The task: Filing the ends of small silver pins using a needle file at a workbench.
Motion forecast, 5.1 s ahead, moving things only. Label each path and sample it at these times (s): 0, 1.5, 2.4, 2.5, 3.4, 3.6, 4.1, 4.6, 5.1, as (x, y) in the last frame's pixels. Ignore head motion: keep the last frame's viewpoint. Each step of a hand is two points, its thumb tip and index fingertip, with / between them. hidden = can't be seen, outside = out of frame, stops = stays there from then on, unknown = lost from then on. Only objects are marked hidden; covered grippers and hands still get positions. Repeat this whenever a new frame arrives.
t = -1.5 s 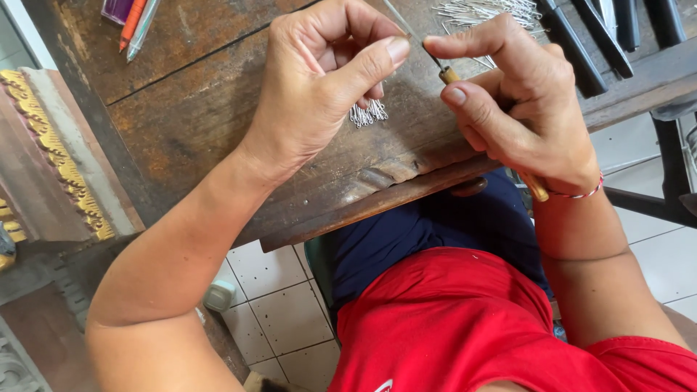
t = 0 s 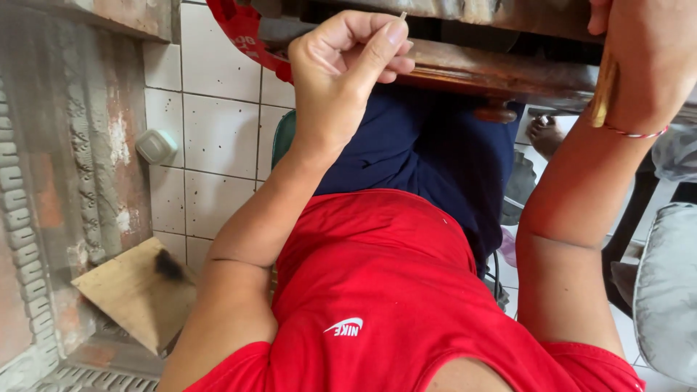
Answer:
needle file with wooden handle: (606, 74) (438, 54) (433, 55) (426, 41) (475, 62) (468, 50) (471, 61) (455, 103) (462, 78)
small bunch of silver pins: (403, 16) (406, 7) (404, 10) (405, 14) (421, 94) (416, 76) (412, 48) (416, 63) (406, 13)
left hand: (397, 27)/(403, 34) (400, 16)/(406, 22) (399, 16)/(402, 32) (399, 20)/(404, 29) (422, 106)/(416, 89) (411, 84)/(410, 78) (404, 56)/(406, 63) (410, 67)/(408, 77) (398, 27)/(404, 34)
right hand: outside/(642, 13) (433, 47)/(424, 12) (439, 79)/(432, 51) (435, 62)/(425, 37) (434, 77)/(441, 91) (427, 67)/(437, 86) (455, 71)/(475, 18) (452, 109)/(442, 78) (460, 80)/(462, 42)

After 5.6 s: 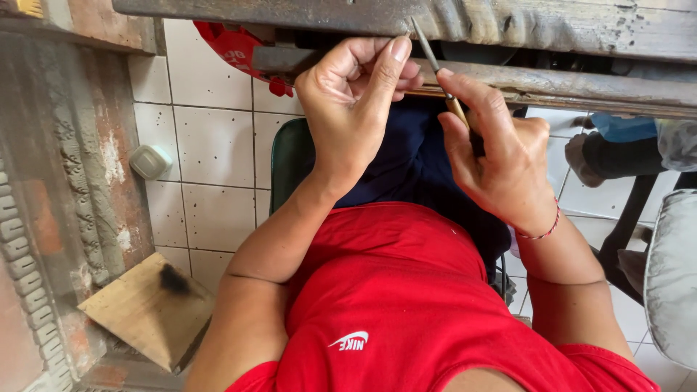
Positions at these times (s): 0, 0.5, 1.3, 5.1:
needle file with wooden handle: (454, 106) (453, 71) (467, 104) outside
left hand: (401, 44)/(406, 56) (406, 42)/(408, 56) (400, 52)/(399, 41) unknown
right hand: (448, 113)/(447, 76) (444, 74)/(443, 34) (461, 108)/(462, 70) outside

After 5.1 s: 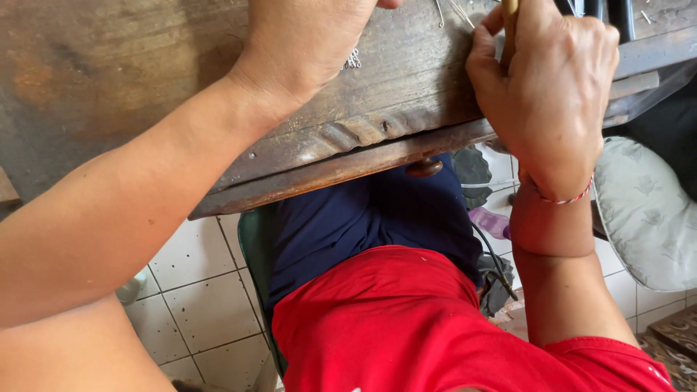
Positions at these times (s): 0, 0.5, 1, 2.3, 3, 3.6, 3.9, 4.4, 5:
needle file with wooden handle: (510, 16) (511, 70) (512, 120) (501, 20) (485, 8) (509, 27) (521, 32) (517, 31) (497, 51)
small bunch of silver pins: hidden hidden hidden (448, 11) (449, 11) (436, 54) (459, 33) (461, 26) outside
right hand: (488, 30)/(500, 37) (455, 3)/(476, 11) (483, 9)/(517, 45) (475, 34)/(486, 35) (437, 17)/(458, 33) (467, 19)/(455, 15) (465, 21)/(461, 20) (470, 11)/(468, 32) (494, 54)/(488, 11)

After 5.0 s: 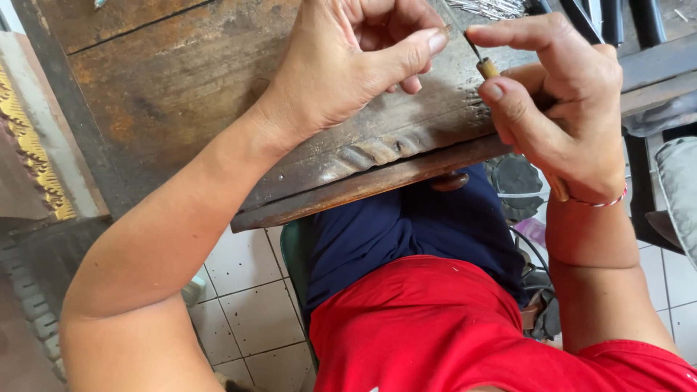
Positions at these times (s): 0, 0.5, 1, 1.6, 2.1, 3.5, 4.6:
needle file with wooden handle: (488, 71) (483, 72) (554, 162) (540, 165) (414, 204) (404, 205) (410, 200)
small bunch of silver pins: (448, 29) (445, 30) (387, 118) (340, 191) (340, 188) (340, 187) (387, 237)
left hand: (445, 39)/(444, 45) (446, 38)/(440, 47) (374, 125)/(379, 128) (338, 203)/(350, 197) (338, 200)/(349, 189) (339, 197)/(349, 195) (384, 256)/(382, 244)
right hand: (484, 74)/(477, 35) (479, 78)/(469, 44) (521, 71)/(540, 109) (542, 75)/(537, 118) (412, 202)/(400, 187) (399, 201)/(385, 187) (394, 220)/(400, 228)

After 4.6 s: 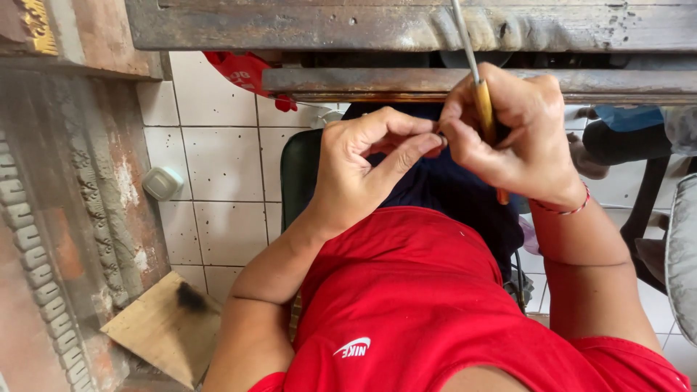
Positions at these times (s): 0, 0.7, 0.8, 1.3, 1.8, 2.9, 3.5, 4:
needle file with wooden handle: (481, 96) (467, 109) (465, 112) (439, 84) (439, 97) (468, 112) (468, 108) (601, 33)
small bunch of silver pins: (440, 131) (407, 54) (409, 52) (408, 52) (410, 54) (411, 48) (415, 47) outside
left hand: (434, 146)/(432, 135) (402, 68)/(407, 68) (406, 65)/(407, 68) (405, 62)/(411, 68) (407, 63)/(411, 68) (403, 58)/(402, 54) (407, 56)/(406, 53) outside
right hand: (451, 117)/(455, 127) (463, 115)/(467, 82) (459, 118)/(462, 87) (430, 85)/(424, 48) (429, 94)/(423, 67) (462, 118)/(460, 85) (459, 110)/(455, 74) (589, 39)/outside

